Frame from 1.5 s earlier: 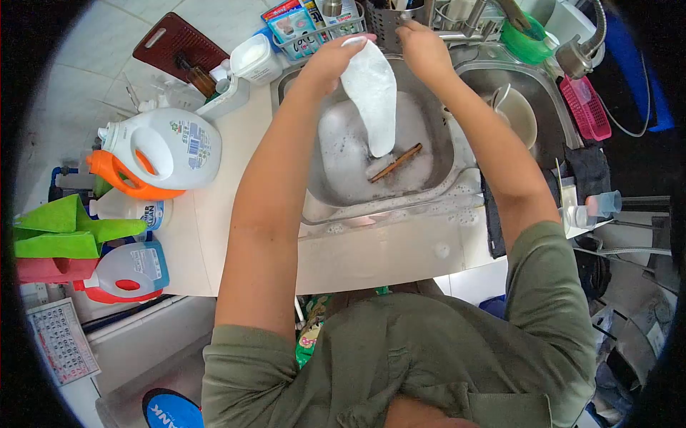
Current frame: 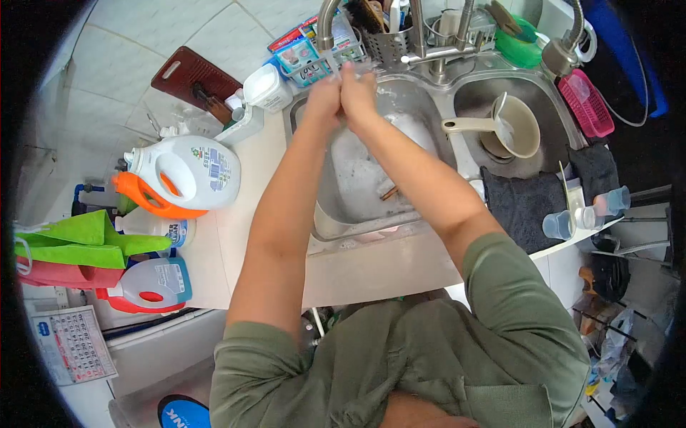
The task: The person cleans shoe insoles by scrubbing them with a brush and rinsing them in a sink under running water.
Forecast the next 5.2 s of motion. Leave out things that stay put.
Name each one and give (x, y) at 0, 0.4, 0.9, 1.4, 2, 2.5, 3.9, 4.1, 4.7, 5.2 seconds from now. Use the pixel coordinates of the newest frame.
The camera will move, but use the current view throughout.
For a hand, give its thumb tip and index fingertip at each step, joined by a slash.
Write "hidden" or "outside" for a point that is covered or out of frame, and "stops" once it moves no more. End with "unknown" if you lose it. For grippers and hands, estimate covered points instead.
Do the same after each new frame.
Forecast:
white shoe insole: (345, 66) (370, 108) (358, 84) (345, 88) (330, 93) (356, 106) (383, 148) (377, 140) (366, 130) (343, 93)
left hand: (346, 71)/(352, 77) (347, 51)/(342, 57) (360, 91)/(355, 96) (361, 96)/(356, 91) (342, 106)/(340, 102) (356, 100)/(353, 104) (361, 88)/(363, 92) (354, 88)/(353, 99) (329, 84)/(336, 93) (347, 97)/(352, 95)
right hand: (348, 67)/(364, 72) (359, 109)/(363, 105) (376, 124)/(376, 128) (357, 113)/(368, 114) (352, 114)/(361, 108) (361, 115)/(370, 125) (367, 93)/(376, 95) (356, 88)/(358, 94) (350, 119)/(354, 112) (356, 114)/(362, 115)

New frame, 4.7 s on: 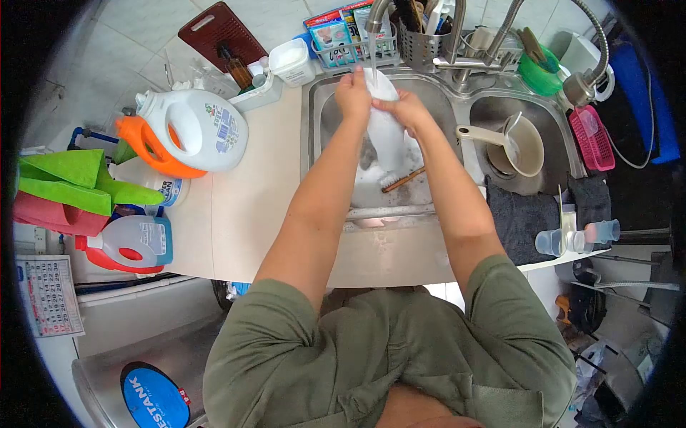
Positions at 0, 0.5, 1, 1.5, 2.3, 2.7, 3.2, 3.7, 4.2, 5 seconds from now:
white shoe insole: (385, 120) (369, 80) (354, 67) (356, 65) (383, 123) (387, 129) (387, 122) (377, 114) (362, 106) (398, 80)
left hand: (358, 69)/(362, 79) (373, 85)/(377, 85) (354, 62)/(352, 58) (348, 53)/(349, 48) (370, 85)/(376, 88) (384, 89)/(373, 93) (389, 67)/(381, 75) (374, 63)/(370, 73) (346, 56)/(356, 61) (391, 87)/(389, 84)
right hand: (373, 105)/(377, 100) (378, 102)/(383, 106) (374, 102)/(376, 104) (382, 112)/(386, 122) (390, 102)/(393, 110) (392, 92)/(391, 97) (392, 84)/(396, 91) (389, 82)/(382, 88) (371, 85)/(367, 77) (412, 61)/(408, 61)

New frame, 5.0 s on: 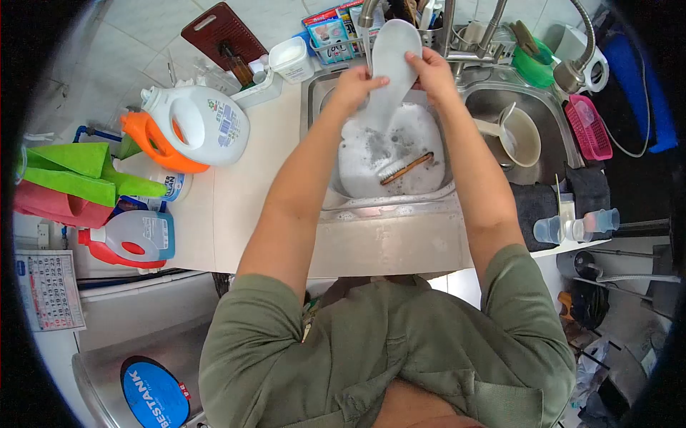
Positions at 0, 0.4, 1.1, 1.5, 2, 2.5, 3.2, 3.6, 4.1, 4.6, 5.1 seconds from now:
white shoe insole: (392, 73) (389, 71) (391, 75) (372, 78) (367, 82) (385, 91) (367, 82) (354, 70) (349, 71) (351, 94) (382, 83)
steel faucet lever: (456, 55) (456, 55) (456, 55) (456, 55) (456, 55) (456, 55) (456, 55) (456, 55) (456, 55) (456, 55) (441, 51)
left hand: (386, 80)/(384, 78) (371, 83)/(377, 85) (367, 68)/(380, 71) (365, 65)/(368, 60) (357, 53)/(354, 46) (378, 44)/(367, 51) (361, 43)/(362, 41) (332, 43)/(342, 42) (327, 52)/(334, 50) (321, 67)/(330, 65) (394, 51)/(397, 45)
right hand: (405, 55)/(402, 55) (402, 51)/(401, 50) (400, 53)/(399, 53) (373, 66)/(373, 68) (386, 114)/(385, 116) (389, 112)/(395, 117) (367, 60)/(368, 61) (363, 78)/(366, 78) (373, 99)/(377, 104) (360, 64)/(375, 66) (405, 28)/(397, 31)

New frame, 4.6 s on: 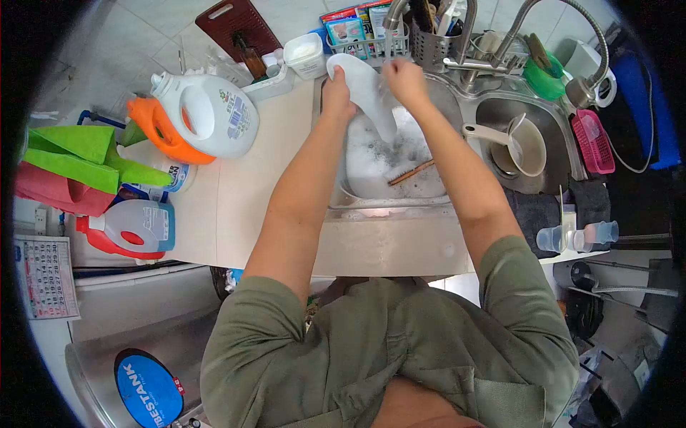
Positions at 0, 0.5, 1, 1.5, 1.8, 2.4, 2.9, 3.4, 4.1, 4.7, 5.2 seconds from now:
white shoe insole: (367, 94) (399, 86) (396, 83) (382, 87) (389, 106) (384, 123) (361, 70) (363, 61) (357, 90) (299, 59) (311, 68)
steel faucet lever: (456, 62) (452, 58) (451, 56) (453, 43) (457, 65) stops
left hand: (338, 64)/(346, 63) (413, 55)/(415, 49) (391, 59)/(402, 48) (377, 51)/(380, 44) (383, 52)/(382, 48) (376, 50)/(371, 54) (317, 16)/(316, 18) (325, 10)/(323, 15) (318, 17)/(307, 4) unknown
right hand: (378, 65)/(392, 68) (428, 33)/(418, 35) (446, 62)/(443, 57) (443, 47)/(448, 42) (394, 56)/(389, 60) (381, 58)/(377, 61) (380, 104)/(375, 105) (380, 97)/(386, 104) (363, 65)/(376, 65) (296, 22)/(304, 16) (295, 25)/(308, 21)

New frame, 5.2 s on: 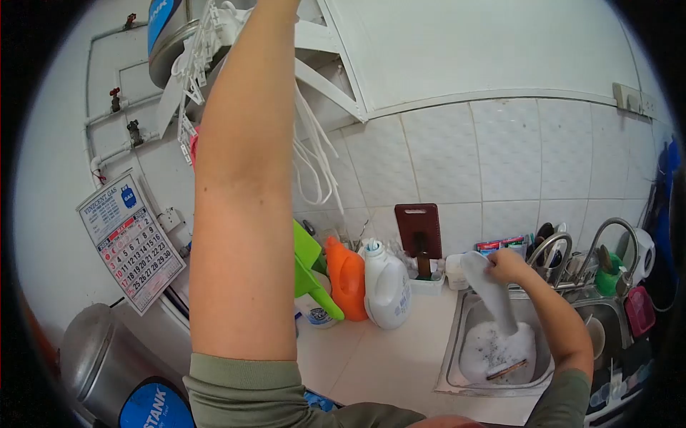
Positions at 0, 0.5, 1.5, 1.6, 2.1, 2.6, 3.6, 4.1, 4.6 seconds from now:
white shoe insole: (491, 292) (408, 85) (340, 86) hidden hidden hidden hidden hidden hidden
white shoe insole: (585, 333) (585, 333) (585, 333) (585, 333) (585, 333) (594, 306) (473, 330) (506, 318) (521, 325)
beige plastic water dipper: (593, 337) (593, 337) (593, 337) (593, 337) (593, 337) (593, 337) (593, 337) (590, 337) (571, 308)
left hand: outside outside (349, 90)/(314, 40) (371, 144)/(346, 103) (476, 356)/(481, 349) (517, 343)/(514, 341) (437, 330)/(442, 325) (488, 302)/(487, 300) (517, 300)/(517, 297)
right hand: (487, 262)/(491, 259) (403, 40)/(406, 40) (356, 136)/(366, 123) (379, 191)/(386, 182) (534, 348)/(535, 347) (587, 313)/(591, 315) (546, 330)/(537, 344) (580, 332)/(579, 327) (566, 335)/(565, 327)

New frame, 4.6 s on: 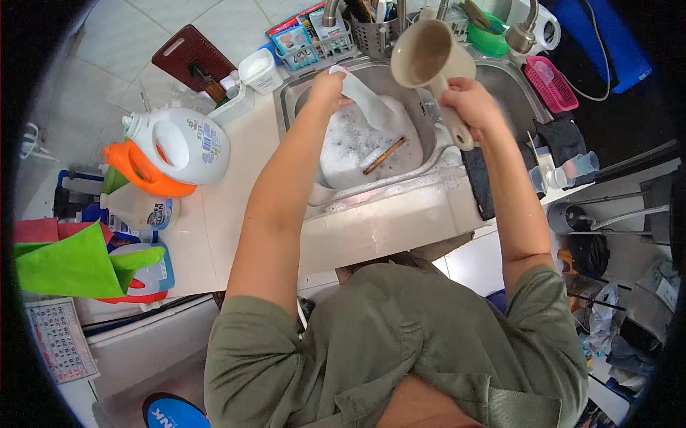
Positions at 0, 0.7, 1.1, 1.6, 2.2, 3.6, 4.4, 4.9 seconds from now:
white shoe insole: (367, 101) (368, 106) (355, 92) (336, 114) (289, 137) (344, 216) (330, 222) (328, 225)
wooden scrub brush: (384, 155) (384, 155) (384, 155) (384, 155) (387, 169) (360, 229) (400, 202) (388, 218)
beige plastic water dipper: (431, 59) (395, 45) (472, 96) (474, 109) stops
left hand: (345, 72)/(346, 68) (356, 72)/(354, 71) (339, 61)/(341, 50) (309, 87)/(322, 76) (253, 139)/(258, 127) (326, 237)/(321, 220) (325, 237)/(316, 223) (326, 239)/(317, 226)
right hand: (441, 100)/(435, 89) (401, 107)/(405, 92) (473, 109)/(469, 103) (436, 103)/(433, 87) (393, 172)/(382, 163) (332, 222)/(347, 214) (371, 204)/(388, 202) (373, 207)/(390, 206)

